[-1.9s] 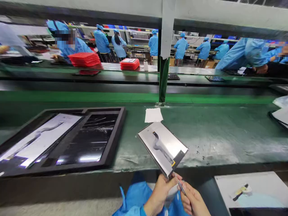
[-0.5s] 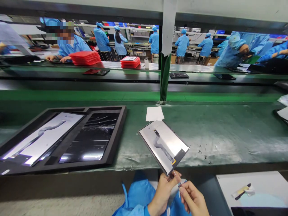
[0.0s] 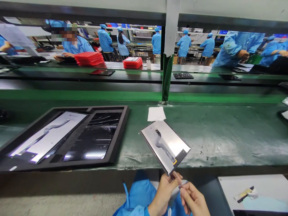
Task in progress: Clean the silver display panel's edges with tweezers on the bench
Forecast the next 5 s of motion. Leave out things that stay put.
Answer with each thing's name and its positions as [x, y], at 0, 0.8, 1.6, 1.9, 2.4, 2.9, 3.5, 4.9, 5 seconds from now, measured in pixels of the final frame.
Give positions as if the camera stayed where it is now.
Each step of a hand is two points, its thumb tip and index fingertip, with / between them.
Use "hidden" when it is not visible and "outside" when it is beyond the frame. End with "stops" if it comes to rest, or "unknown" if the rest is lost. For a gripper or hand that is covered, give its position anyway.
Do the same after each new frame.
metal tweezers: [180, 184] [179, 188] [188, 181] [188, 182] [190, 185] [189, 185] [188, 187] [184, 188] [184, 189]
left hand: [181, 178]/[180, 179] [178, 177]/[179, 179] [178, 170]/[186, 174] [179, 169]/[187, 176] [190, 178]/[191, 180] [188, 176]/[189, 175] [188, 177]/[188, 178] [184, 178]/[184, 180] [183, 177]/[183, 180]
right hand: [182, 188]/[182, 196] [181, 183]/[177, 194] [192, 182]/[187, 190] [191, 181]/[187, 190] [192, 179]/[189, 195] [192, 183]/[186, 194] [190, 183]/[185, 192] [187, 184]/[181, 193] [187, 183]/[182, 193]

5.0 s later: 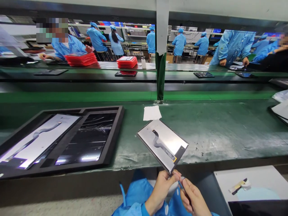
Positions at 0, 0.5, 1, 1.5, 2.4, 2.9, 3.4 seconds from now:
silver display panel: [162, 145] [162, 144] [161, 144] [161, 145] [174, 143] stops
metal tweezers: [180, 185] [179, 185] [177, 184] [176, 184] [203, 181] [211, 170] [214, 171]
right hand: [183, 179]/[179, 190] [181, 181]/[178, 190] [179, 183]/[178, 191] [178, 183]/[176, 191] [205, 177]/[195, 179] [221, 165]/[208, 166] [229, 163]/[216, 166]

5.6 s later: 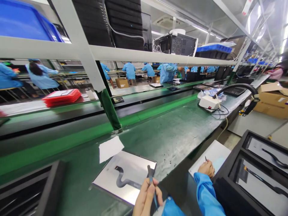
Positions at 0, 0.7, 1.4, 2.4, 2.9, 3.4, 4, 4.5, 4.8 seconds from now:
metal tweezers: hidden [159, 158] [160, 161] [150, 161] [141, 188] [169, 197] [167, 195] [158, 197] [157, 195]
pale yellow pointed stick: [206, 159] [169, 160] [167, 159] [173, 145] [181, 145] stops
right hand: [202, 157]/[205, 155] [172, 160]/[168, 161] [170, 157]/[167, 160] [174, 145]/[170, 145] [171, 163]/[166, 168] [166, 188]/[165, 206] [165, 189]/[163, 205] [150, 200]/[148, 208] [147, 203]/[147, 205]

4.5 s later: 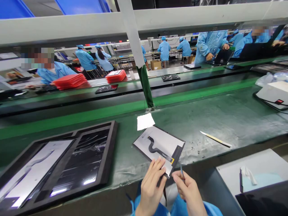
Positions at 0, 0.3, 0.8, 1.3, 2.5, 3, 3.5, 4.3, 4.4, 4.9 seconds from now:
silver display panel: [159, 149] [159, 148] [160, 148] [160, 148] [161, 154] [160, 152] [162, 150] [147, 173] [150, 162] [172, 149]
metal tweezers: [182, 175] [181, 173] [181, 172] [184, 170] [191, 156] [189, 158] [191, 155] [176, 143] [184, 140] [204, 147]
left hand: [162, 174]/[166, 170] [163, 173]/[167, 171] [163, 174]/[168, 171] [163, 173]/[168, 171] [160, 185]/[164, 180] [165, 179]/[175, 167] [168, 183]/[176, 168] [142, 201]/[159, 201] [138, 182]/[151, 179] [165, 162]/[174, 158]
right hand: [175, 174]/[172, 178] [172, 175]/[170, 175] [173, 170]/[172, 177] [177, 168]/[174, 174] [183, 155]/[181, 162] [181, 157]/[179, 163] [185, 152]/[181, 162] [168, 148]/[171, 157] [174, 144]/[176, 153] [191, 142]/[194, 149]

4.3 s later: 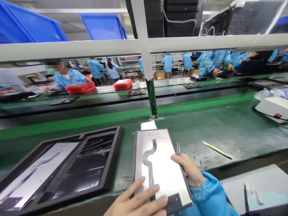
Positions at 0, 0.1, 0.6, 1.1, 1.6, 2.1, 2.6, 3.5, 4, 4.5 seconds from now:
silver display panel: [160, 168] [164, 158] [183, 151] [184, 151] [187, 148] [189, 146] [187, 147] stops
metal tweezers: [179, 150] [187, 147] [206, 156] [204, 155] [207, 156] [209, 158] [209, 158] [207, 160] stops
left hand: [147, 205]/[162, 206] [143, 186]/[156, 183] [168, 167]/[176, 166] [168, 164]/[175, 163] [172, 166]/[174, 167] [176, 169]/[173, 170] [174, 169]/[173, 169] [172, 168]/[170, 169] [174, 171]/[169, 170] [170, 168]/[168, 169]
right hand: [171, 154]/[174, 165] [177, 150]/[179, 161] [193, 151]/[196, 158] [191, 151]/[195, 158] [193, 152]/[195, 158] [196, 153]/[200, 167] [195, 153]/[198, 165] stops

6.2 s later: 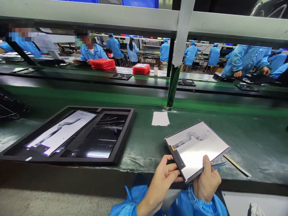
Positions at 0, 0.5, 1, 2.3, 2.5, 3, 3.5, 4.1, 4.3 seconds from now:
metal tweezers: [219, 166] [218, 166] [218, 166] [214, 164] [215, 164] [215, 165] [214, 163] stops
left hand: [183, 169]/[178, 161] [180, 164]/[175, 163] [182, 169]/[176, 162] [180, 166]/[177, 162] [178, 164]/[175, 162] [179, 167]/[175, 163] [181, 168]/[173, 163] [182, 170]/[175, 164] [185, 174]/[180, 166]
right hand: [204, 155]/[202, 159] [203, 155]/[202, 162] [203, 155]/[201, 163] [201, 154]/[198, 157] [200, 154]/[199, 157] [201, 154]/[200, 159] [200, 154]/[198, 156] stops

